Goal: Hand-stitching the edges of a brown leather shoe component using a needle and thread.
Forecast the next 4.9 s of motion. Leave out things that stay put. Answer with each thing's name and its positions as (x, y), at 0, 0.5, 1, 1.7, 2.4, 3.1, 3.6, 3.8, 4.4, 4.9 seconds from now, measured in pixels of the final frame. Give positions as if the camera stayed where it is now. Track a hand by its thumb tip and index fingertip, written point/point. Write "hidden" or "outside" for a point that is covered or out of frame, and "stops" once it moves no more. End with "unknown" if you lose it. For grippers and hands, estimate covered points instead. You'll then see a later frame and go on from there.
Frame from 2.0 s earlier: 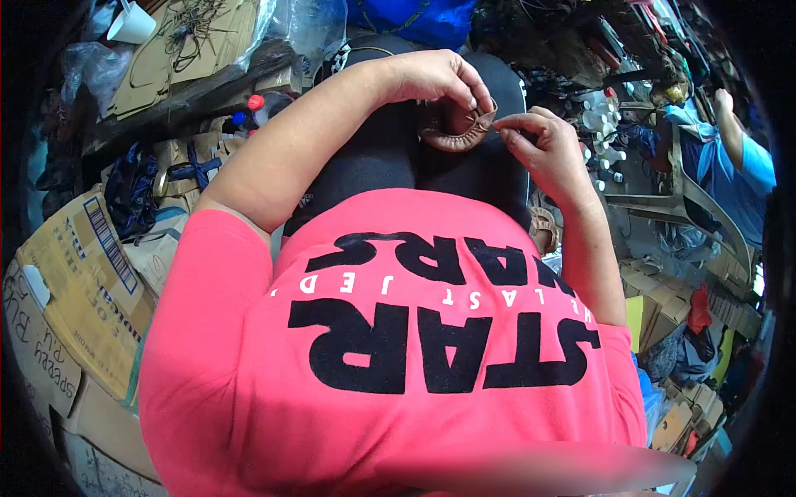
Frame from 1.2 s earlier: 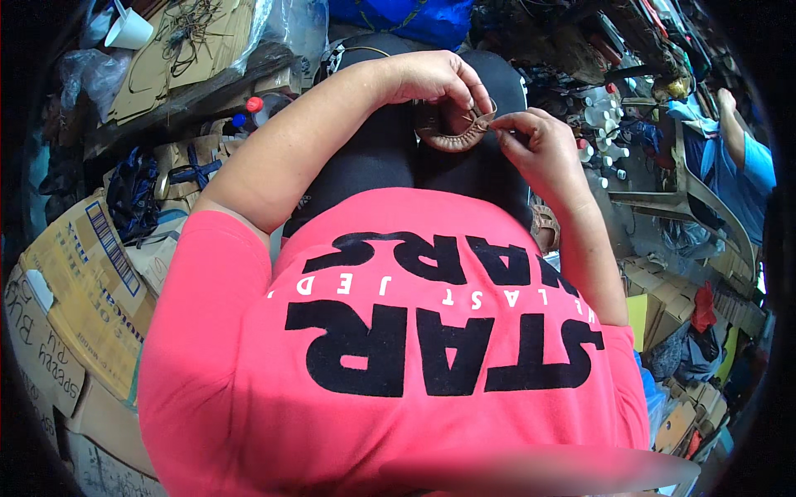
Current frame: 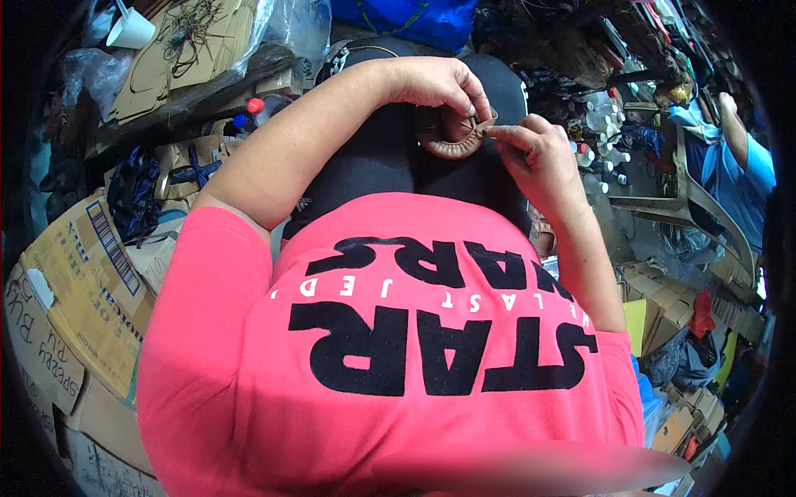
brown leather shoe upper: (451, 132) (452, 132) (454, 132) (458, 127) (458, 127) (458, 127) (455, 134) (456, 135) (462, 141) (469, 132)
tan stitching thread: (490, 119) (489, 120) (491, 121) (456, 111) (457, 111) (460, 109) (473, 108) (471, 102) (486, 114) (499, 129)
metal sewing needle: hidden hidden hidden (459, 124) (460, 122) (467, 122) (474, 131) hidden hidden hidden
left hand: (468, 116)/(484, 121) (480, 120)/(488, 122) (474, 125)/(486, 123) (436, 119)/(450, 113) (432, 118)/(449, 114) (443, 114)/(460, 112) (456, 120)/(470, 120) (453, 126)/(468, 124) (466, 126)/(467, 119) (463, 124)/(465, 121)
right hand: (504, 147)/(492, 133) (507, 140)/(492, 127) (506, 140)/(492, 127) (508, 157)/(488, 134) (505, 160)/(489, 138) (519, 147)/(489, 130) (512, 147)/(487, 129) (510, 150)/(487, 135) (486, 135)/(487, 129) (517, 162)/(523, 155)

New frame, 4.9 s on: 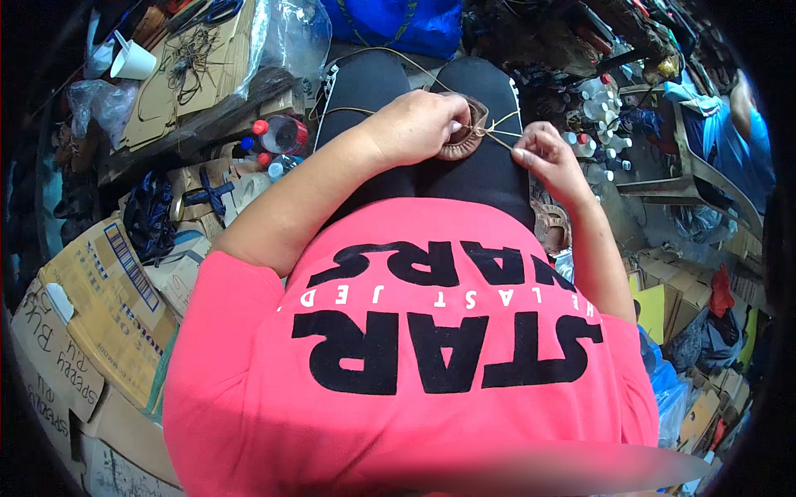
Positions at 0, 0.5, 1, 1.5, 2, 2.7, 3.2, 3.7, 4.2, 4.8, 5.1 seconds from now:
brown leather shoe upper: (463, 132) (456, 131) (444, 124) (444, 124) (444, 124) (444, 124) (445, 131) (443, 134) (443, 134) (443, 143) (445, 134)
tan stitching thread: (494, 127) (488, 124) (452, 120) (444, 123) (461, 107) (448, 116) (482, 121) (478, 128) (475, 126) (350, 81) (351, 74)
left hand: (456, 126)/(459, 122) (451, 128)/(451, 123) (304, 108)/(310, 104) (377, 138)/(375, 142) unknown
right hand: (515, 157)/(520, 149) (511, 131)/(516, 124) (562, 133)/(562, 134) (513, 146)/(505, 144) (654, 226)/(657, 222) (517, 118)/(508, 115) (499, 116)/(493, 111) (493, 132)/(487, 123) (491, 137)/(486, 127) (500, 129)/(480, 128) (490, 128)/(485, 118)

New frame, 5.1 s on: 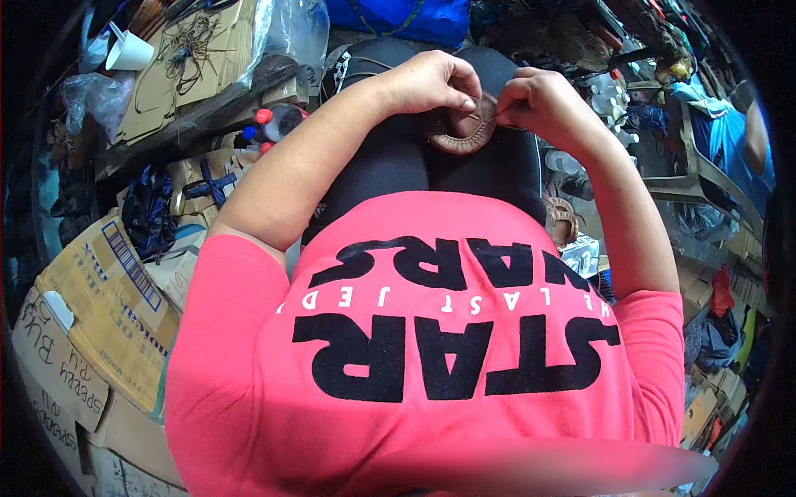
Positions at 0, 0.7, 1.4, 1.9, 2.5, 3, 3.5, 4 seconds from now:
tan stitching thread: (362, 61) (462, 106) (465, 100) (380, 88) (417, 92) (484, 125) (494, 122) (494, 112)
left hand: (471, 110)/(478, 99) (393, 51)/(399, 52) (323, 58)/(330, 55) (451, 149)/(453, 128) (467, 158)/(459, 137) (466, 109)/(462, 97) (486, 108)/(484, 105) (479, 108)/(490, 110)
right hand: (506, 120)/(501, 110) (532, 90)/(528, 89) (573, 129)/(565, 122) (480, 106)/(490, 105) (495, 115)/(506, 123) (527, 154)/(550, 166) (529, 142)/(515, 126) (519, 138)/(504, 122)

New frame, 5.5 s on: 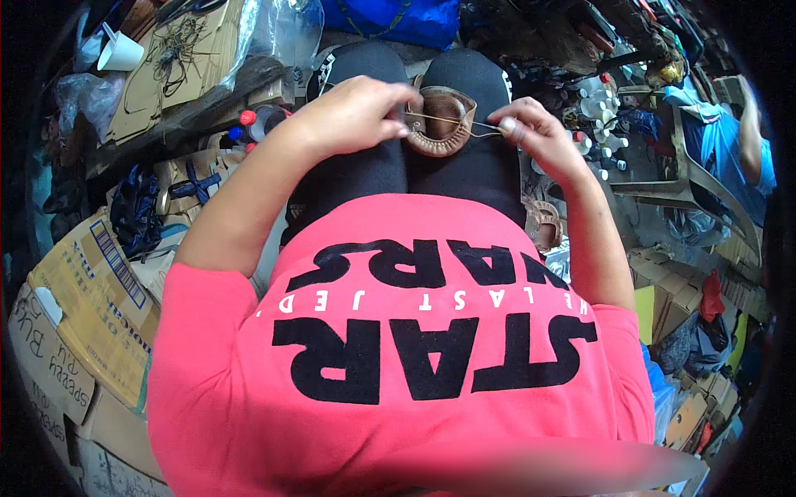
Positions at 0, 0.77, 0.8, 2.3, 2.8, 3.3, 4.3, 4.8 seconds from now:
tan stitching thread: (453, 121) (448, 119) (449, 119) (472, 131) (473, 132) (470, 132) (482, 127) (477, 122)
metal sewing needle: (486, 125) hidden hidden (468, 122) (467, 122) (467, 120) (495, 138) hidden
left hand: (402, 121)/(408, 106) (335, 34)/(347, 63) (332, 43)/(342, 68) (429, 117)/(446, 110) (433, 119)/(451, 115) (433, 125)/(449, 116) (445, 116)/(449, 111) (443, 118)/(441, 113)
right hand: (502, 127)/(496, 120) (555, 111)/(550, 142) (553, 120)/(544, 141) (509, 137)/(478, 120) (501, 137)/(477, 122) (487, 138)/(474, 120) (509, 142)/(514, 140) (499, 120)/(501, 111)

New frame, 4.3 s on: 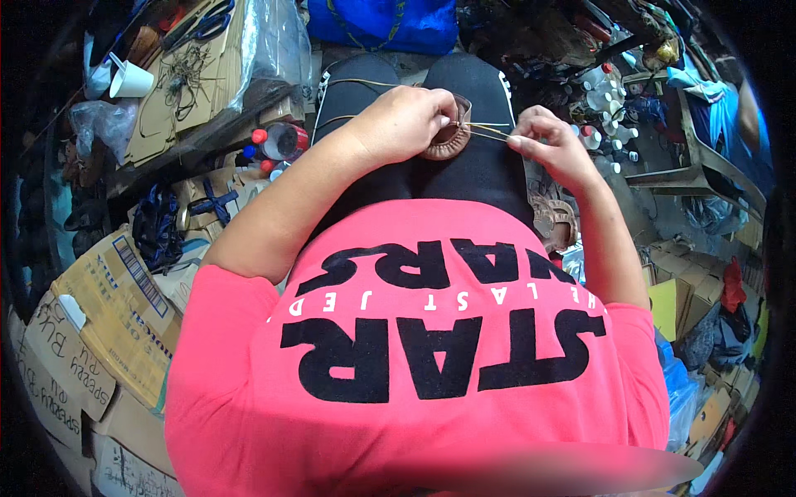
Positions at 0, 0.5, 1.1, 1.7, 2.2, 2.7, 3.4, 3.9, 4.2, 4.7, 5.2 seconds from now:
brown leather shoe upper: (449, 129) (444, 130) (434, 123) (434, 123) (434, 123) (434, 123) (434, 134) (435, 137) (435, 143) (433, 136) (428, 128)
tan stitching thread: (481, 128) (475, 123) (453, 119) (449, 117) (458, 119) (449, 117) (468, 124) (467, 114) (346, 86) (346, 85) (450, 120)
metal sewing needle: (495, 138) hidden hidden hidden hidden hidden (466, 122) (466, 127) hidden hidden hidden
left hand: (443, 120)/(446, 115) (441, 122)/(440, 118) (298, 93)/(303, 92) (196, 111)/(192, 105) (363, 118)/(378, 81) (333, 92)/(340, 81) (454, 123)/(456, 120) (452, 128)/(464, 124) (443, 134)/(465, 124) (439, 117)/(441, 94) (372, 49)/(392, 58)
right hand: (510, 140)/(515, 138) (497, 119)/(498, 110) (574, 102)/(567, 104) (597, 163)/(596, 157) (532, 149)/(527, 122) (539, 120)/(527, 113) (481, 125)/(474, 118) (489, 134)/(477, 131) (487, 128)/(470, 129) (474, 124)/(470, 120) (522, 77)/(512, 81)

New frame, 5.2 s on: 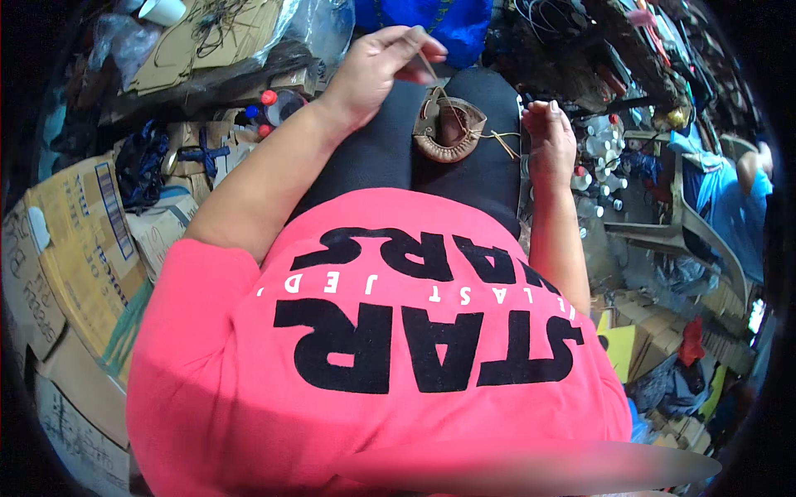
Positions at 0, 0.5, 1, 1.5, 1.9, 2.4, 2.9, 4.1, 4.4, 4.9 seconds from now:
brown leather shoe upper: (449, 129) (449, 129) (449, 129) (455, 129) (458, 136) (465, 132) (465, 134) (451, 133) stops
tan stitching thread: (464, 127) (487, 120) (462, 116) (380, 94) (394, 99) (458, 119) (467, 133) (494, 149) (492, 147) (485, 139)
metal sewing needle: hidden hidden hidden hidden hidden hidden (501, 164) (491, 137) (488, 139) (484, 136)
left hand: (417, 40)/(431, 55) (414, 29)/(433, 71) (370, 41)/(378, 57) (430, 161)/(439, 141) (433, 162)/(440, 143) (448, 160)/(451, 152) (435, 153)/(442, 140) (475, 127)/(484, 132) stops
right hand: (539, 105)/(527, 106) (561, 100)/(543, 93) (560, 149)/(548, 150) (475, 122)/(480, 105) (476, 143)/(487, 144) (494, 128)/(504, 137) (505, 173)/(522, 183) (513, 150)/(503, 140) (509, 157)/(499, 142) (506, 153)/(494, 137)

